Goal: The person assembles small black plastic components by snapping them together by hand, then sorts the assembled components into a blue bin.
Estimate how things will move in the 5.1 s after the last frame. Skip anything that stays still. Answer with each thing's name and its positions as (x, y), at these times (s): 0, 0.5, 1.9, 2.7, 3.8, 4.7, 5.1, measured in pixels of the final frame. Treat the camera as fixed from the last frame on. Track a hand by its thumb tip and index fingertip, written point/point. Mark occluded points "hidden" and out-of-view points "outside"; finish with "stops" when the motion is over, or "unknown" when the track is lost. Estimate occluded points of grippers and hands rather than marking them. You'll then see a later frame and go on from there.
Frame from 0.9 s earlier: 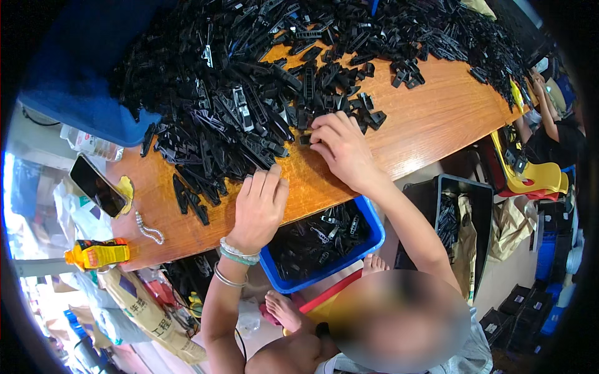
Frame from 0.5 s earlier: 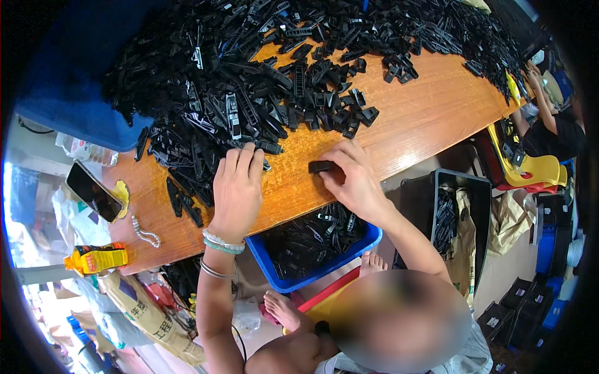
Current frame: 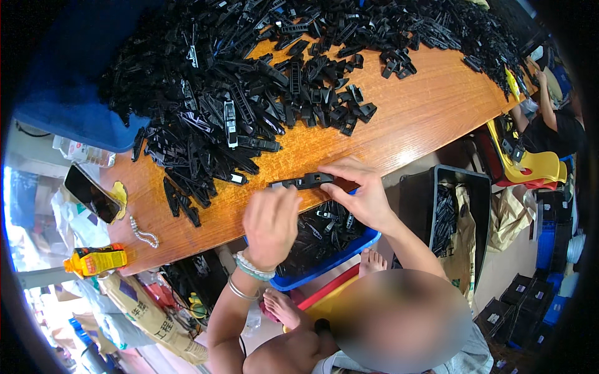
short black plastic clip: (318, 179) (309, 188) hidden hidden hidden hidden hidden
short black plastic clip: (347, 124) (347, 124) (318, 187) hidden hidden hidden hidden
long black plastic lever: (259, 144) (259, 144) (299, 193) hidden hidden hidden hidden
short black plastic clip: hidden hidden hidden (360, 127) (318, 181) hidden hidden
long black plastic lever: hidden hidden hidden (280, 159) (301, 189) hidden hidden
short black plastic clip: (366, 112) (366, 112) (366, 112) (366, 112) (366, 112) (373, 136) (327, 181)
long black plastic lever: hidden hidden hidden hidden hidden (310, 169) (300, 185)
left hand: (293, 202)/(292, 186) (285, 192)/(283, 182) (292, 201)/(289, 189) (271, 176)/(269, 162) (291, 196)/(294, 185) (298, 179)/(301, 158) (299, 202)/(297, 188)
right hand: (326, 187)/(321, 168) (317, 199)/(309, 183) (332, 191)/(323, 178) (365, 132)/(366, 121) (330, 186)/(321, 174) (370, 128)/(360, 124) (326, 188)/(320, 170)

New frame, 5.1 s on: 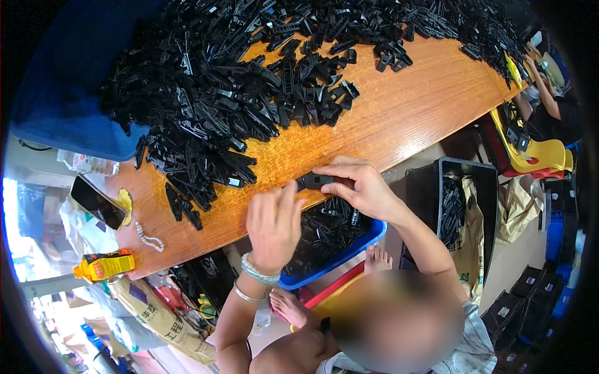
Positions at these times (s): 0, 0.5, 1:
short black plastic clip: (319, 180) (311, 175) (311, 198)
long black plastic lever: (298, 184) (299, 188) (308, 198)
right hand: (324, 186)/(317, 168) (328, 184)/(317, 167) (321, 201)/(311, 188)

